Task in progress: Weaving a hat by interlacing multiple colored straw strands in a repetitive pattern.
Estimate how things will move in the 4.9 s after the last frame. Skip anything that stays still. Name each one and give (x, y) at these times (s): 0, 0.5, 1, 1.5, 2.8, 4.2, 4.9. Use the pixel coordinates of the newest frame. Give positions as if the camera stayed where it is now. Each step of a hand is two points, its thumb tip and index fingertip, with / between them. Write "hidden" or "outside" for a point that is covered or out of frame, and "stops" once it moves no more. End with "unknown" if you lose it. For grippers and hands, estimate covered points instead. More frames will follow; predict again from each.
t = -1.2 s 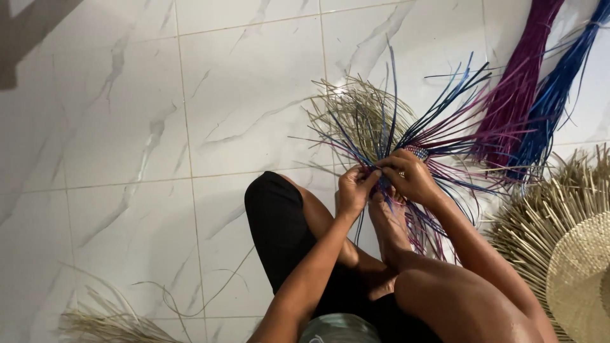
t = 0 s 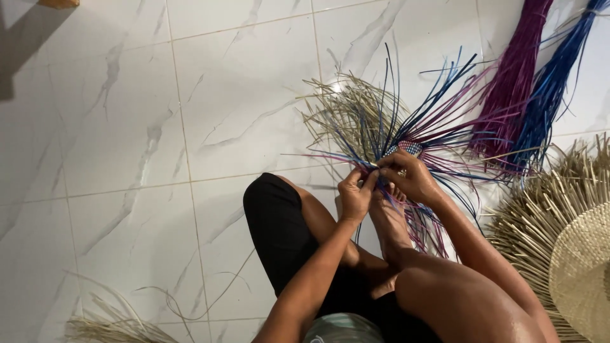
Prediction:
left hand: (380, 171)/(376, 175) (376, 168)/(373, 175) (382, 165)/(378, 173) (385, 166)/(377, 175) (387, 172)/(375, 176) (379, 172)/(369, 172) (377, 173)/(363, 177)
right hand: (383, 174)/(378, 165) (382, 174)/(380, 166) (357, 205)/(354, 200) (392, 182)/(391, 183) (387, 185)/(386, 183) stops

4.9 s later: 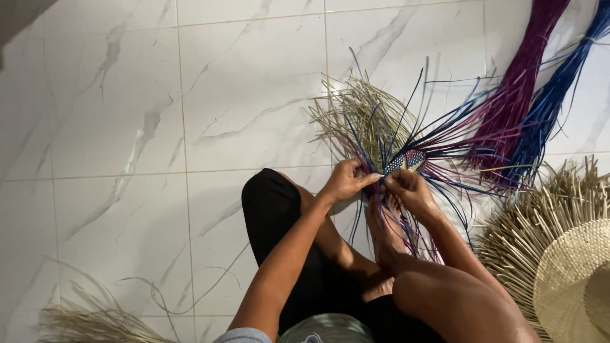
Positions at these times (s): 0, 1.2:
right hand: (386, 184)/(386, 183) (375, 172)/(381, 169)

